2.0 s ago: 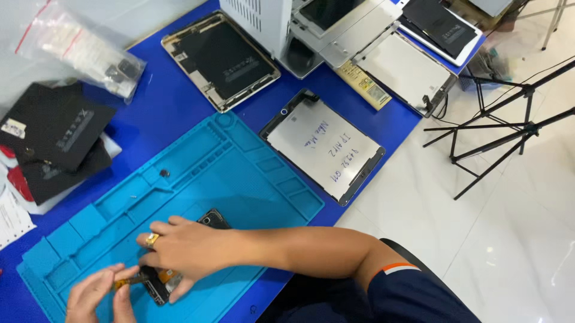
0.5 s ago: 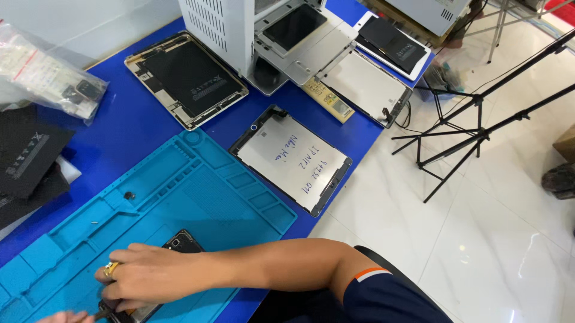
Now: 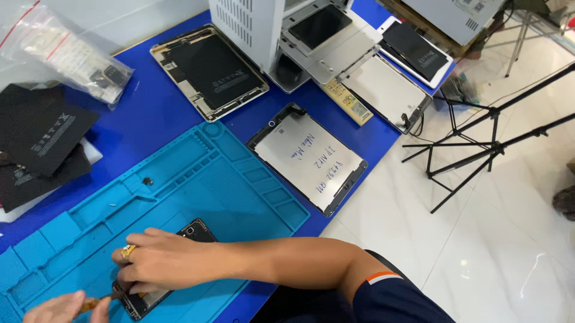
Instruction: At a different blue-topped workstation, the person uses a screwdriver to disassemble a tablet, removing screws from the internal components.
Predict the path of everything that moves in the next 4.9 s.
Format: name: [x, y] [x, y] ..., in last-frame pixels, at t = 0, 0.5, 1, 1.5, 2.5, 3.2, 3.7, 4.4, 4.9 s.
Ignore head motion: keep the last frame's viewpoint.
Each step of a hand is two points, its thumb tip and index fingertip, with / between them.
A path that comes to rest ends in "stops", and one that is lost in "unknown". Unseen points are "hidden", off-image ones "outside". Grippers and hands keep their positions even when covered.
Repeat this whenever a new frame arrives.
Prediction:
small yellow-handled screwdriver: [95, 303] [86, 310] [73, 304] [53, 311] [15, 316] [20, 318] [17, 317] [50, 313] [67, 306]
left hand: [103, 301]/[83, 287] [96, 311]/[82, 299] [99, 299]/[60, 289] [85, 299]/[33, 298] [53, 308]/[2, 298] [52, 310]/[3, 298] [47, 313]/[1, 297] [78, 310]/[36, 297] [90, 306]/[60, 292]
right hand: [130, 297]/[134, 284] [120, 302]/[127, 296] [134, 285]/[134, 283] [128, 290]/[135, 284] [129, 289]/[131, 278] [136, 289]/[127, 277] [114, 240]/[118, 238] [142, 294]/[123, 269] [155, 246]/[128, 249]

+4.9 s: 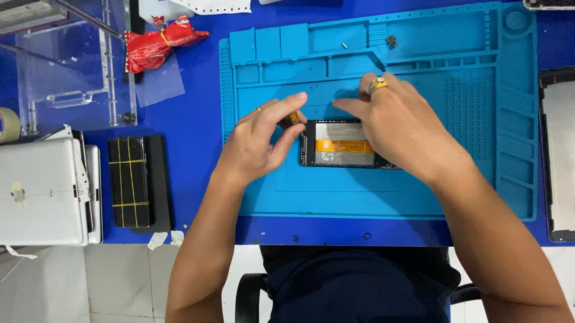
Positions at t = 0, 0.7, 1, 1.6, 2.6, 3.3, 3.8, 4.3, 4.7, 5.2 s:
small yellow-handled screwdriver: [294, 118] [302, 127] [297, 121] [291, 119] [291, 123] [253, 112] [252, 98] stops
left hand: [301, 130]/[301, 103] [305, 137]/[314, 114] [304, 133]/[308, 107] [298, 129]/[298, 107] [298, 128]/[305, 106] [257, 112]/[255, 90] [258, 103]/[259, 81] stops
right hand: [364, 119]/[340, 102] [325, 180]/[326, 126] [325, 176]/[316, 115] [325, 176]/[317, 120] [311, 153]/[316, 129] [308, 135]/[309, 132] [306, 137]/[308, 127] [308, 132]/[309, 134] [314, 135]/[315, 133] [312, 133]/[312, 123]

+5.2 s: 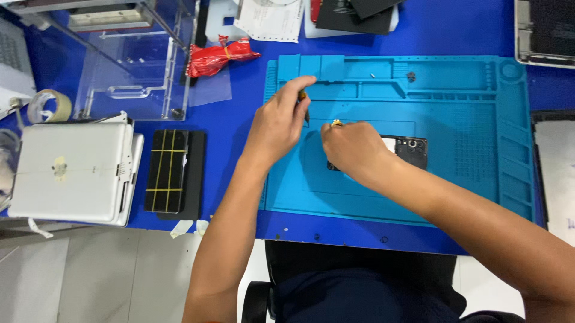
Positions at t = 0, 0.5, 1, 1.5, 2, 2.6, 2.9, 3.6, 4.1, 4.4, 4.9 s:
small yellow-handled screwdriver: [304, 102] [306, 103] [304, 102] [304, 100] [306, 102] [314, 107] [333, 133] [336, 132] [346, 135] [345, 131] [342, 128]
left hand: [309, 104]/[315, 83] [310, 102]/[315, 84] [309, 103]/[313, 85] [308, 103]/[313, 85] [310, 102]/[315, 86] [318, 116]/[325, 91] [343, 143]/[346, 121] [345, 145]/[349, 124] [345, 142]/[362, 126] [347, 139]/[359, 122] [345, 134]/[357, 120]
right hand: [337, 147]/[337, 139] [331, 147]/[327, 138] [352, 125]/[358, 111] [362, 103]/[365, 105] [357, 106]/[358, 104] [364, 120]/[366, 113] [349, 180]/[352, 133] [348, 181]/[352, 135] [348, 181]/[355, 135] [349, 181]/[349, 131] [348, 183]/[348, 130]

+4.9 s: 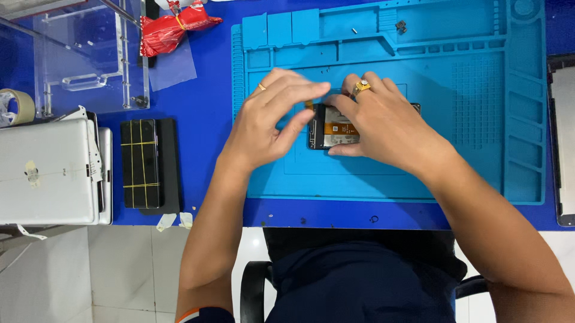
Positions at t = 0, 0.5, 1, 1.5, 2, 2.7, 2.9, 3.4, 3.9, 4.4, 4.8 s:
small yellow-handled screwdriver: [309, 105] [305, 102] [304, 105] [304, 112] [270, 102] [270, 92] [270, 89] [270, 83] [307, 118] [314, 123] hidden
left hand: [313, 112]/[325, 95] [312, 110]/[320, 91] [316, 112]/[324, 88] [316, 113]/[326, 94] [286, 102]/[293, 76] [272, 83]/[275, 62] [272, 84]/[275, 62] [280, 90]/[283, 65] [316, 125]/[327, 107] [321, 128]/[333, 112] [326, 134]/[344, 120]
right hand: [332, 160]/[328, 101] [332, 160]/[328, 104] [324, 155]/[323, 104] [308, 127]/[315, 122] [313, 131]/[319, 131] [340, 77]/[348, 78] [332, 66]/[339, 66] [333, 88]/[333, 82] [333, 156]/[335, 116] [331, 159]/[326, 114] [330, 159]/[326, 113]

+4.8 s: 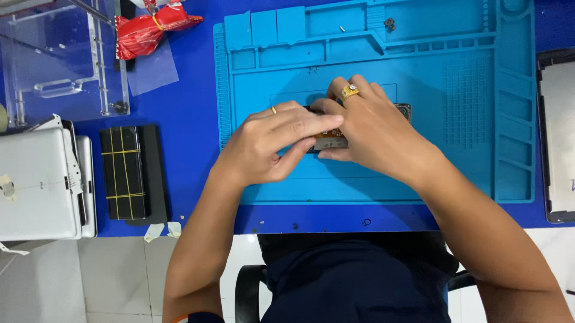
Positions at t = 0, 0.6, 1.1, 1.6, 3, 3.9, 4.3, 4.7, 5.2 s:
small yellow-handled screwdriver: hidden hidden hidden hidden hidden [262, 100] [257, 102] [252, 116] [252, 106]
opened black phone with orange ribbon cable: [357, 128] [354, 129] [353, 128] [352, 129] [356, 126] [355, 131] [350, 132] [340, 134] [340, 134]
left hand: [316, 139]/[334, 126] [322, 140]/[332, 124] [317, 138]/[327, 122] [319, 141]/[329, 126] [321, 146]/[335, 137] [272, 90]/[280, 80] [267, 91]/[276, 80] [261, 92]/[268, 80] [259, 92]/[268, 81]
right hand: [321, 161]/[315, 115] [319, 160]/[316, 117] [319, 161]/[318, 124] [309, 152]/[321, 143] [315, 152]/[325, 152] [313, 150]/[310, 138] [313, 150]/[312, 136] [323, 109]/[325, 103] [329, 64]/[332, 64]

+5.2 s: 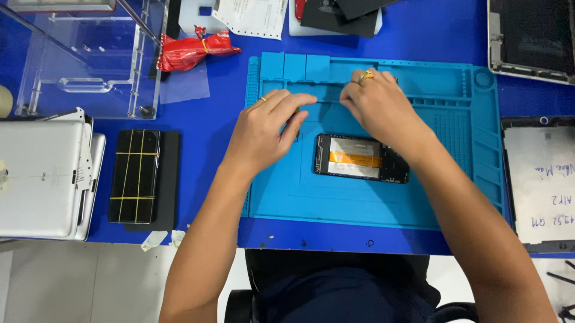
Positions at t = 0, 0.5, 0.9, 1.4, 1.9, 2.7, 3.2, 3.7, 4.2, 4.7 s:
opened black phone with orange ribbon cable: [362, 159] [362, 159] [367, 159] [372, 156] [372, 157] [380, 158] [369, 156] [373, 159] [369, 159] [376, 158]
left hand: [309, 113]/[318, 105] [306, 115]/[317, 103] [333, 147]/[346, 140] [335, 151]/[348, 143] [353, 162]/[364, 150] [350, 156]/[367, 148] [348, 152]/[364, 141] [347, 156]/[358, 147] [351, 159]/[362, 151] [344, 154]/[358, 148]
right hand: [350, 104]/[352, 105] [350, 108]/[348, 102] [336, 181]/[337, 140] [335, 183]/[332, 138] [333, 183]/[332, 138] [331, 178]/[339, 156] [329, 178]/[334, 159] [329, 180]/[333, 166] [321, 177]/[331, 174] [324, 169]/[330, 164]

